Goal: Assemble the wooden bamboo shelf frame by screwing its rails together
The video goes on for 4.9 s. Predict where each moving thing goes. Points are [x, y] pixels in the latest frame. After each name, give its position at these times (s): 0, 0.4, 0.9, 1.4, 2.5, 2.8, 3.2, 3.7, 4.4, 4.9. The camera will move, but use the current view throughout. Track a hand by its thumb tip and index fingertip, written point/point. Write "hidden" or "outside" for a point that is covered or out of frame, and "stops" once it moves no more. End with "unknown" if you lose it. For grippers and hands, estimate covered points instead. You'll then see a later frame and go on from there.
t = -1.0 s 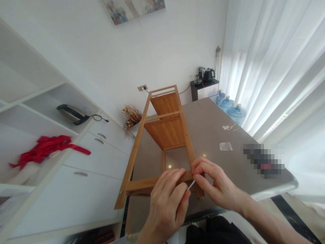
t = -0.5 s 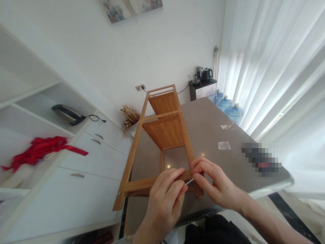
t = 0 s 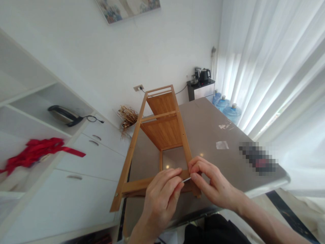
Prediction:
bamboo shelf frame: [162, 134] [163, 134] [164, 134] [164, 135] [160, 140] [156, 143] [152, 147] [148, 154] [148, 162] [145, 162]
small silver hex key: [186, 180] [187, 179] [186, 179] [186, 178] [188, 179] [187, 179] [176, 181] [187, 181] [219, 163] [218, 144]
left hand: [177, 185]/[183, 183] [178, 183]/[181, 184] [177, 185]/[181, 184] [178, 182]/[179, 184] [179, 181]/[182, 180] [180, 181]/[183, 184] [167, 182]/[169, 179] [172, 197]/[165, 193] [166, 216]/[153, 221] [185, 207]/[175, 209]
right hand: [194, 176]/[196, 182] [194, 176]/[196, 181] [194, 176]/[196, 182] [195, 176]/[196, 183] [197, 178]/[193, 186] [198, 178]/[190, 177] [182, 180]/[192, 185] [189, 188]/[194, 185] [221, 175]/[223, 174] [223, 152]/[221, 151]

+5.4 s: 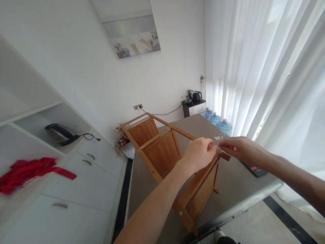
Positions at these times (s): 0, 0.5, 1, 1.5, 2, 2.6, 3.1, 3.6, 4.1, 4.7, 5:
bamboo shelf frame: [165, 157] [169, 153] [168, 152] [166, 152] [165, 153] [168, 151] [167, 151] [167, 153] [166, 152] [167, 147] [167, 146]
small silver hex key: [217, 145] [218, 148] [217, 148] [216, 149] [218, 150] [219, 151] [218, 150] [217, 152] [215, 153] [216, 150] [215, 149]
left hand: [216, 147]/[214, 149] [215, 148]/[216, 156] [215, 149]/[215, 158] [214, 150]/[219, 153] [217, 154]/[215, 159] [219, 152]/[217, 159] [219, 152]/[216, 158] [219, 152]/[216, 158] [217, 158]/[211, 147] [216, 152]/[219, 148] [214, 150]/[219, 150]
right hand: [223, 148]/[220, 151] [225, 149]/[223, 154] [225, 149]/[225, 155] [222, 151]/[227, 158] [224, 152]/[226, 158] [223, 151]/[222, 156] [222, 150]/[227, 157] [221, 151]/[224, 157] [220, 150]/[218, 154] [220, 150]/[216, 152] [220, 150]/[216, 152]

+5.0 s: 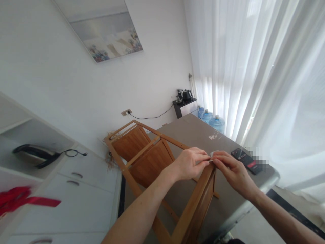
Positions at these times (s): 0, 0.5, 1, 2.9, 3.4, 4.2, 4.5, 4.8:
bamboo shelf frame: [154, 165] [157, 166] [159, 169] [136, 191] [137, 192] [121, 207] [121, 208] [124, 205]
small silver hex key: [210, 161] [211, 161] [212, 163] [189, 185] [193, 203] [194, 207] [196, 204] [197, 203]
left hand: [209, 163]/[214, 162] [210, 162]/[213, 162] [211, 164]/[214, 169] [124, 177]/[124, 182] [125, 177]/[123, 180] [192, 212]/[197, 217] [193, 211]/[197, 216] [193, 208]/[198, 208]
right hand: [215, 162]/[212, 163] [217, 160]/[211, 162] [217, 165]/[215, 168] [196, 188]/[199, 188] [201, 208]/[207, 213] [198, 210]/[199, 211] [202, 207]/[200, 208] [207, 213]/[198, 206]

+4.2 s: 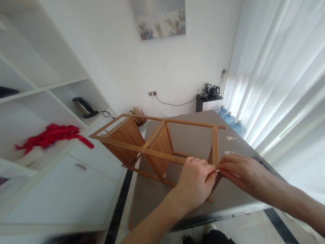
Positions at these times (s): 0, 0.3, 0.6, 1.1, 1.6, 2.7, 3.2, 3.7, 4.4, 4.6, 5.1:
bamboo shelf frame: [159, 151] [159, 152] [161, 151] [164, 150] [166, 150] [164, 150] [165, 152] [168, 154] [176, 150] stops
small silver hex key: [217, 171] [219, 170] [220, 169] [222, 168] hidden hidden hidden [245, 168] [254, 174] stops
left hand: [216, 172]/[217, 178] [216, 172]/[218, 178] [216, 171]/[219, 174] [215, 167]/[214, 171] [226, 171]/[221, 174] [204, 172]/[206, 172] [216, 164]/[217, 166] [253, 191]/[240, 171] [257, 184]/[248, 176] [270, 188]/[249, 177] [261, 182]/[249, 178]
right hand: [222, 172]/[220, 176] [226, 172]/[221, 174] [229, 177]/[219, 172] [229, 177]/[222, 175] [233, 177]/[225, 174] [229, 177]/[238, 176] [243, 167]/[261, 181] [252, 165]/[257, 180] [246, 167]/[235, 165] [244, 168]/[236, 166] [245, 167]/[240, 171]

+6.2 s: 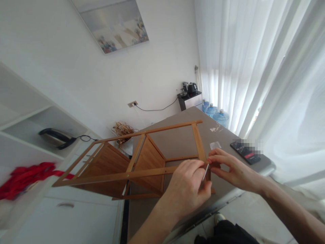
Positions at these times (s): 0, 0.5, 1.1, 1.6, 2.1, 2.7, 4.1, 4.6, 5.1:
bamboo shelf frame: [147, 165] [149, 161] [152, 156] [154, 156] [147, 160] [145, 173] [148, 168] [150, 169] [144, 172]
small silver hex key: [206, 171] [204, 167] [202, 161] [203, 159] [194, 160] [207, 153] hidden hidden [177, 189]
left hand: [205, 180]/[209, 174] [201, 174]/[206, 165] [196, 160]/[201, 164] [197, 158]/[197, 165] [189, 161]/[190, 168] [207, 165]/[198, 169] [205, 166]/[197, 166] [185, 165]/[183, 158] [142, 186]/[141, 171]
right hand: [212, 170]/[208, 169] [212, 168]/[207, 168] [212, 166]/[209, 165] [212, 165]/[209, 165] [201, 161]/[203, 164] [210, 156]/[219, 160] [222, 152]/[219, 154] [223, 157]/[221, 157] [180, 196]/[176, 193]

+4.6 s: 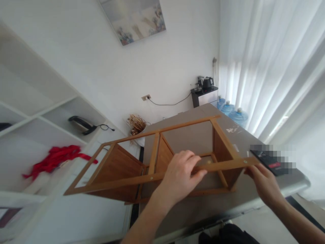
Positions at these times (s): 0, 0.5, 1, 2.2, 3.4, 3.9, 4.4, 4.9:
bamboo shelf frame: [164, 167] [158, 170] [161, 171] [156, 178] [157, 177] [158, 177] stops
small silver hex key: hidden [193, 195] [165, 169] [161, 178] [164, 181] stops
left hand: [204, 171]/[202, 162] [156, 184]/[155, 169] [162, 183]/[163, 179] [157, 183]/[160, 186] [161, 188]/[164, 191] [161, 192]/[166, 182] stops
right hand: [247, 165]/[243, 164] [198, 204]/[193, 199] [166, 171]/[166, 172] [164, 179]/[166, 179] [166, 181]/[171, 183] [167, 178]/[168, 179] [167, 176]/[172, 177] [165, 179]/[172, 179]

